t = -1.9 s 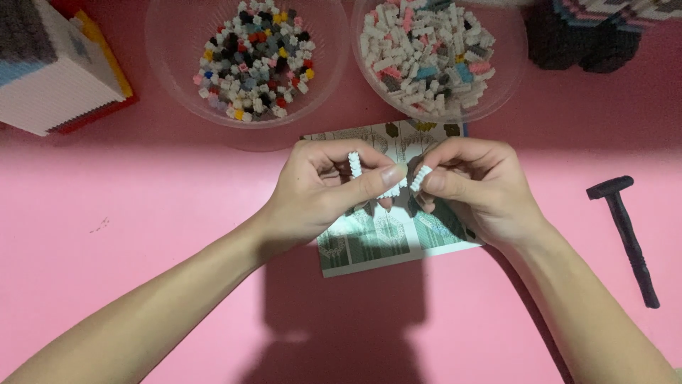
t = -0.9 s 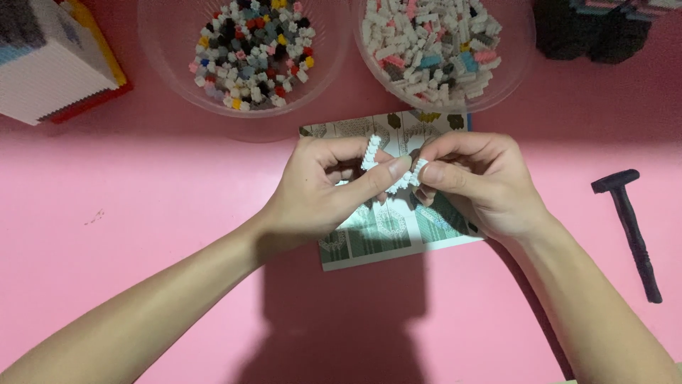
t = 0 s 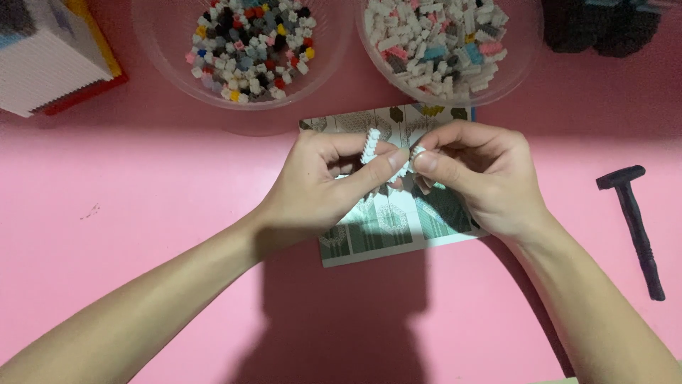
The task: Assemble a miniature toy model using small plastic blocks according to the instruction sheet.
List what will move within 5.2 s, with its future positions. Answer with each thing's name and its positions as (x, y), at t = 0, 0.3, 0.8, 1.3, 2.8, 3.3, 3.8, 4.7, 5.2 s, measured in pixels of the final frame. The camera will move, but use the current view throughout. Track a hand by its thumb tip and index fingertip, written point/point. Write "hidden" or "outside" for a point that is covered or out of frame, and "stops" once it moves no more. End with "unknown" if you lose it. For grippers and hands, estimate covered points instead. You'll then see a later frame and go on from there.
curved white block assembly: (382, 163) (381, 165) (381, 168) (382, 165) (366, 176) (364, 175) (358, 169) (364, 141) (366, 140)
long white brick: (417, 155) (415, 153) (415, 151) (417, 153) (400, 155) (401, 156) (397, 147) (405, 145) (406, 147)
left hand: (401, 154)/(404, 183) (403, 155)/(406, 184) (412, 174)/(415, 174) (415, 166)/(417, 181) (399, 169)/(397, 161) (397, 168)/(392, 177) (387, 166)/(397, 160) (400, 156)/(408, 151) (397, 149)/(410, 159)
right hand: (419, 162)/(419, 154) (414, 160)/(415, 155) (416, 158)/(417, 149) (427, 149)/(419, 148) (419, 57)/(432, 67) (293, 50)/(322, 34) (300, 33)/(306, 34) (486, 169)/(477, 169) (438, 159)/(432, 145)

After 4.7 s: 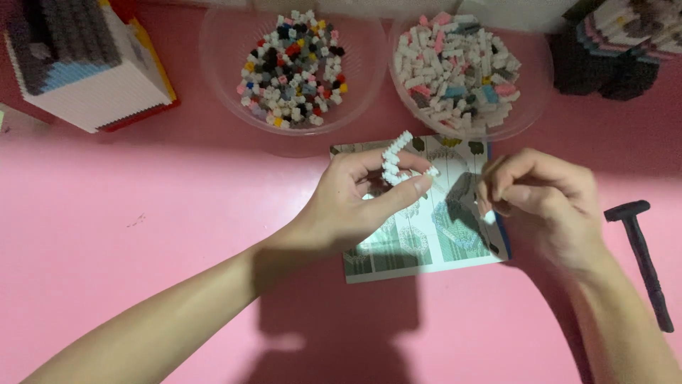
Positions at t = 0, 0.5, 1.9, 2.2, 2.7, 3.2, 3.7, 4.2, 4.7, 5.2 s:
curved white block assembly: (393, 167) (397, 167) (398, 173) (396, 174) (395, 175) (395, 174) (399, 172) (438, 180) (449, 184) (437, 191)
long white brick: (430, 173) (433, 175) (428, 200) (426, 201) (426, 202) (425, 202) (425, 196) hidden hidden hidden
left hand: (427, 182)/(432, 178) (426, 177)/(435, 185) (430, 187)/(425, 220) (430, 189)/(425, 224) (428, 187)/(423, 226) (427, 188)/(427, 224) (426, 183)/(430, 213) (424, 167)/(419, 208) (424, 166)/(425, 222) (424, 179)/(427, 177)
right hand: (503, 198)/(495, 198) (457, 186)/(452, 173) (432, 210)/(441, 194) (432, 207)/(439, 196) (432, 208)/(439, 195) (434, 204)/(438, 195) (436, 195)/(436, 188) (462, 191)/(468, 179) (482, 200)/(487, 182) (474, 196)/(473, 178)

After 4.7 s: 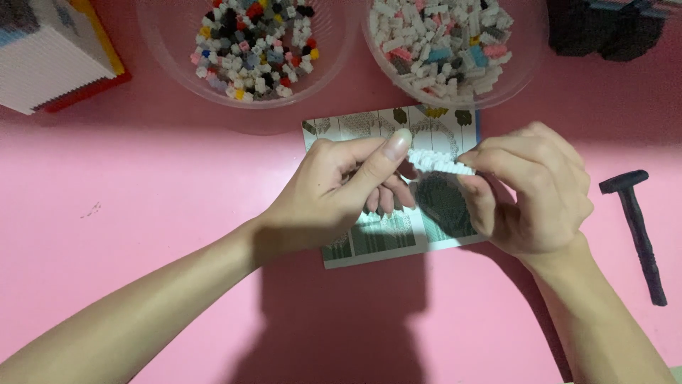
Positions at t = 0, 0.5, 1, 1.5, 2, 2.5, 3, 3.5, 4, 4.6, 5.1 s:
curved white block assembly: (435, 162) (422, 170) (429, 163) (454, 146) (455, 146) (448, 150) (471, 156) (432, 177) (454, 168) (462, 113) (434, 155)
green and white instruction sheet: (395, 185) (395, 185) (395, 185) (395, 185) (395, 185) (406, 194) (412, 201) (390, 208) (385, 214) (389, 201) (392, 192)
clear bowl of mostly white bricks: (452, 42) (452, 42) (452, 42) (452, 42) (452, 42) (452, 42) (452, 42) (452, 42) (452, 42) (463, 49) (489, 52)
left hand: (404, 142)/(409, 204) (407, 157)/(412, 156) (407, 151)/(415, 154) (407, 156)/(412, 154) (414, 162)/(418, 158) (425, 181)/(427, 178) (414, 238)/(428, 174) (401, 264)/(379, 162) (406, 275)/(390, 165) (413, 259)/(411, 143) (410, 251)/(380, 168)
right hand: (471, 179)/(476, 158) (462, 175)/(461, 154) (470, 138)/(470, 123) (455, 162)/(470, 116) (437, 172)/(450, 135) (438, 175)/(436, 149) (466, 169)/(459, 149) (433, 185)/(429, 173) (481, 159)/(489, 142) (484, 125)/(467, 113) (460, 148)/(455, 150)

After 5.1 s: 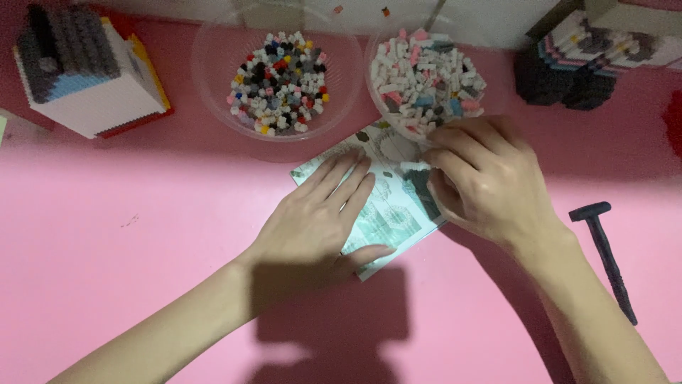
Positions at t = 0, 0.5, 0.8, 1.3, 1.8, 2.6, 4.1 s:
curved white block assembly: (418, 166) (422, 181) (409, 188) (416, 189) (422, 193) (444, 276) (424, 310)
green and white instruction sheet: (382, 193) (380, 196) (402, 192) stops
left hand: (396, 246)/(372, 175) (393, 205)/(384, 189) (387, 158)/(385, 179) (404, 209)/(406, 146) (413, 219)/(407, 163) (407, 317)/(390, 273) (405, 289)/(392, 273)
right hand: (439, 161)/(434, 162) (419, 196)/(427, 170) (414, 206)/(423, 168) (428, 188)/(423, 166) (434, 178)/(426, 166) (444, 253)/(433, 253) (428, 309)/(467, 314)

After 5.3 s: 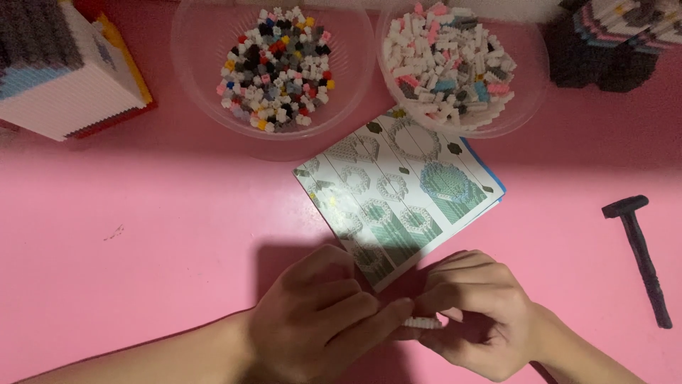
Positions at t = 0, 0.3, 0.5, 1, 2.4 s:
curved white block assembly: (422, 322) (418, 324) (420, 321) (426, 307) (436, 296)
left hand: (401, 310)/(402, 299) (401, 319)/(409, 321) (399, 324)/(405, 332) (387, 315)/(399, 319) (405, 343)/(418, 316)
right hand: (419, 324)/(424, 319) (419, 349)/(419, 318) (428, 347)/(423, 317) (408, 328)/(417, 285) (496, 88)/(493, 83)

